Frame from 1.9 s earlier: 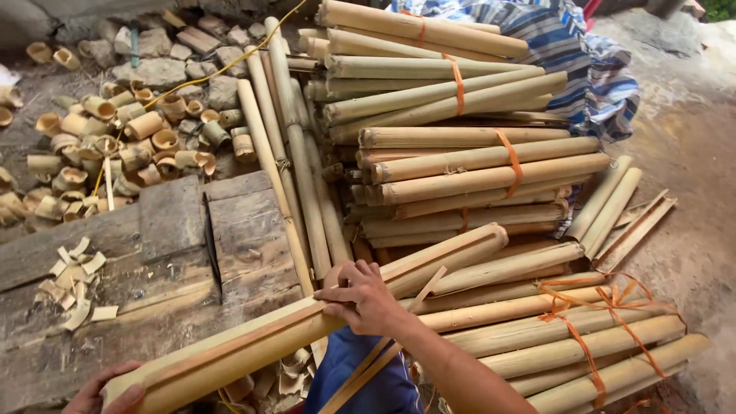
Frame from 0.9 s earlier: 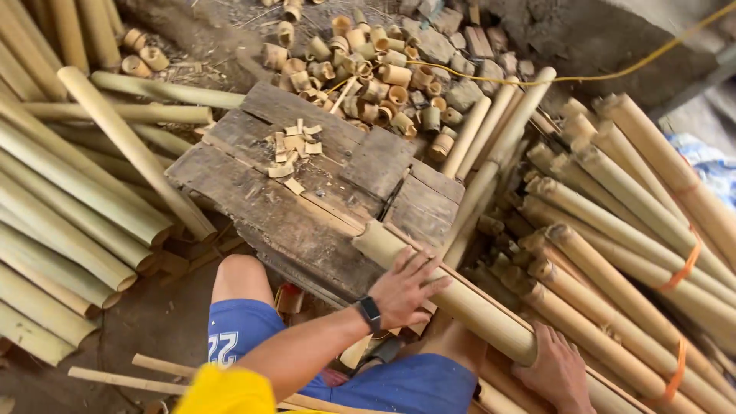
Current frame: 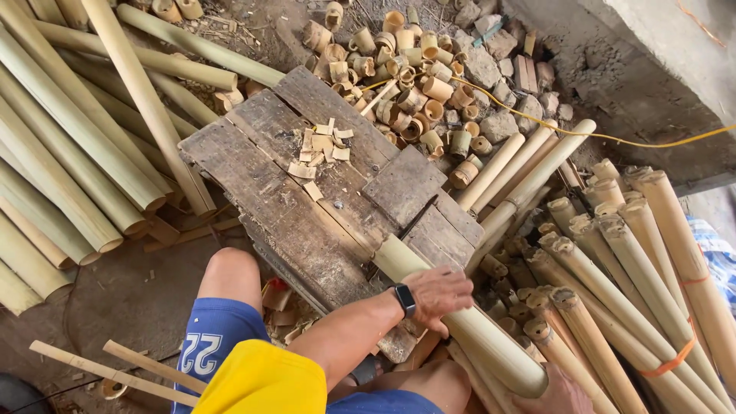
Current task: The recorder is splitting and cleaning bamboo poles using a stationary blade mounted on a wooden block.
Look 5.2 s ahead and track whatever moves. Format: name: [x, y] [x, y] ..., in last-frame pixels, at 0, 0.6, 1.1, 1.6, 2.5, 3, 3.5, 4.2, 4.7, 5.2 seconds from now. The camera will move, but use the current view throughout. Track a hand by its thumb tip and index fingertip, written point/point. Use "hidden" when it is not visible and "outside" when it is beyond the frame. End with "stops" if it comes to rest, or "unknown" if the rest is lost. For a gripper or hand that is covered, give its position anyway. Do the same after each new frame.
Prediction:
pale green bamboo pole: [471, 324] [472, 326] [468, 330] [465, 338] [420, 350] [462, 372] outside [455, 313] [468, 330] [460, 316]
flat bamboo strip: hidden hidden hidden hidden [430, 342] [469, 368] [468, 339] [466, 302] [484, 325] [486, 317]
left hand: [443, 332]/[465, 300] [449, 340]/[466, 307] [451, 360]/[468, 318] [450, 318]/[440, 268] [351, 271]/[342, 263] [375, 291]/[372, 271] [454, 177]/[442, 122] [463, 279]/[442, 269] [432, 336]/[462, 300] [428, 321]/[460, 289]
right hand: [513, 397]/[547, 360] [519, 391]/[545, 366] [521, 389]/[540, 367] [509, 392]/[528, 371] unknown

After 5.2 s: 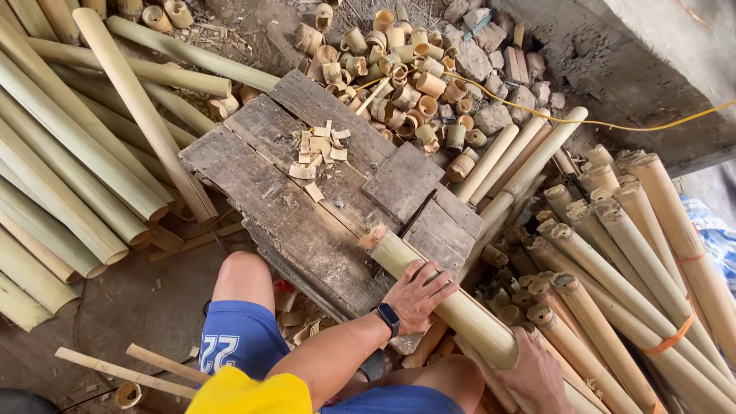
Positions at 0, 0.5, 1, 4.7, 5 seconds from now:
flat bamboo strip: [483, 310] [484, 302] hidden outside outside
left hand: [427, 318]/[456, 284] [444, 320]/[458, 284] [448, 331]/[459, 292] outside/[446, 393] outside
right hand: [494, 372]/[515, 330] [500, 373]/[531, 333] [502, 378]/[530, 342] outside outside

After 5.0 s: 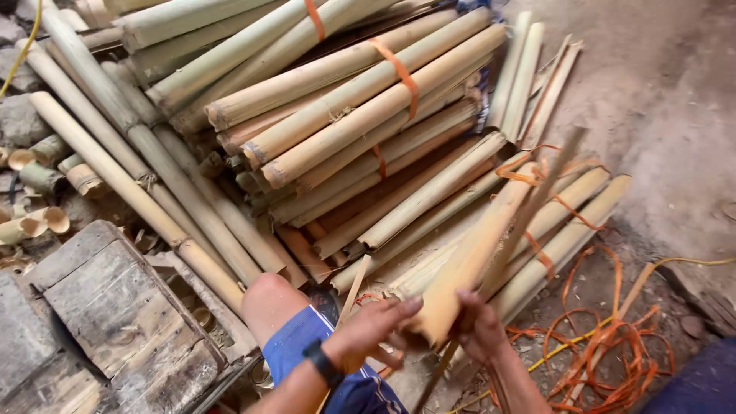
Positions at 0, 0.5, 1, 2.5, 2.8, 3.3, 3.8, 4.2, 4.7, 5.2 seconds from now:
tan bamboo pole: [474, 255] [341, 241] [268, 346] [232, 373] [245, 361] [227, 324] [247, 295] [257, 278] [256, 275] [254, 263]
flat bamboo strip: [500, 265] [380, 391] outside outside stops
long thin bamboo strip: [353, 293] [353, 293] [353, 293] [260, 357] [270, 345] [299, 252] [317, 194] [326, 164] [324, 181] [315, 172]
left hand: [415, 308]/[403, 301] outside/[173, 340] outside outside outside [187, 374]/[156, 359] [202, 365]/[163, 348] [213, 352]/[172, 332] [208, 345]/[184, 319] [216, 339]/[169, 306]
right hand: [455, 290]/[437, 297] outside/[367, 413] outside [262, 336]/[252, 318] [261, 369]/[224, 340] [334, 286]/[312, 246] [352, 250]/[334, 210] [355, 228]/[343, 191] [352, 228]/[344, 188] [344, 213]/[345, 177]

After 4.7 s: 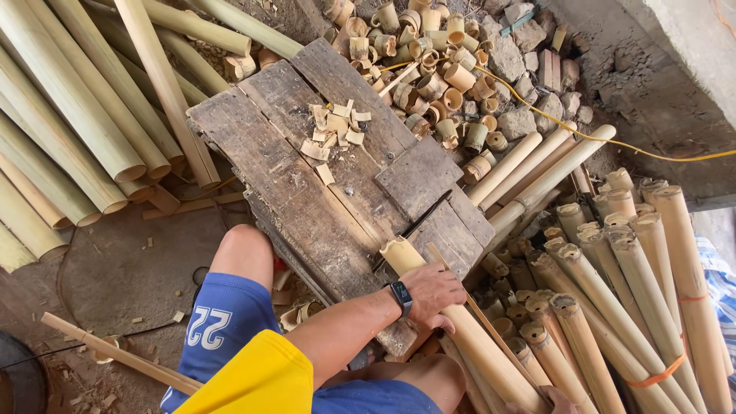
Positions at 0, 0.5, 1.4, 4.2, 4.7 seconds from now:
tan bamboo pole: [466, 328] [471, 321] [472, 322] [383, 375] [432, 390]
long thin bamboo strip: [483, 320] [489, 308] [487, 309] [397, 354] [435, 372]
left hand: [452, 334]/[457, 299] [448, 333]/[459, 279] [460, 336]/[469, 296] [327, 301]/[317, 293] [339, 287]/[328, 282]
right hand: [510, 407]/[539, 388] [517, 392]/[542, 383] [518, 383]/[539, 380] unknown

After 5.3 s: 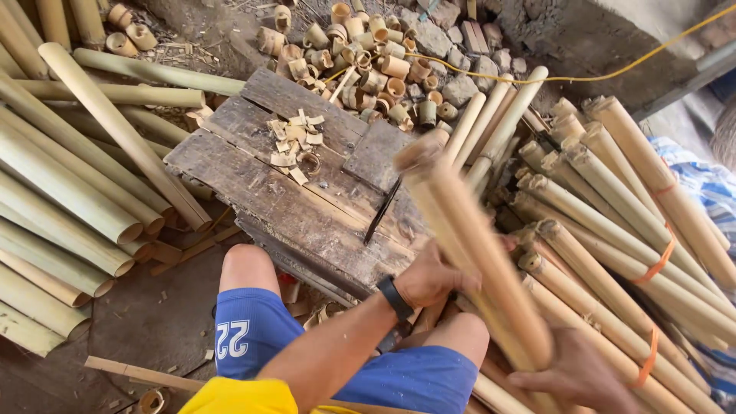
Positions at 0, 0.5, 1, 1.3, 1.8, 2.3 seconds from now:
tan bamboo pole: [489, 276] [444, 281] [459, 285] [456, 280] [450, 271] [450, 270]
long thin bamboo strip: [495, 270] [452, 271] [472, 275] hidden hidden hidden
left hand: [481, 287]/[487, 232] [434, 238]/[419, 236] [421, 284]/[439, 250] [419, 275]/[438, 247] [426, 275]/[435, 240] [436, 279]/[437, 242]
right hand: [508, 406]/[499, 353] [476, 347]/[505, 309] [489, 326]/[502, 293] [493, 324]/[505, 291] [493, 319]/[512, 287] [490, 318]/[518, 297]

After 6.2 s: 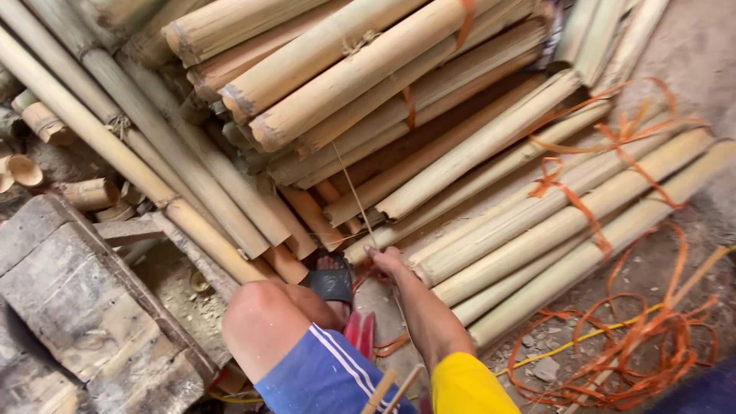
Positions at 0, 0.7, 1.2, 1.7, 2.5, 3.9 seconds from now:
split greenish bamboo pole: [481, 181] [514, 219] [545, 221] [431, 306] [251, 366] outside
long thin bamboo strip: [370, 232] hidden hidden [482, 270] outside [215, 410]
right hand: [366, 247]/[371, 256] [472, 266]/[472, 266] [530, 252]/[513, 244] [487, 339]/[499, 299] outside outside

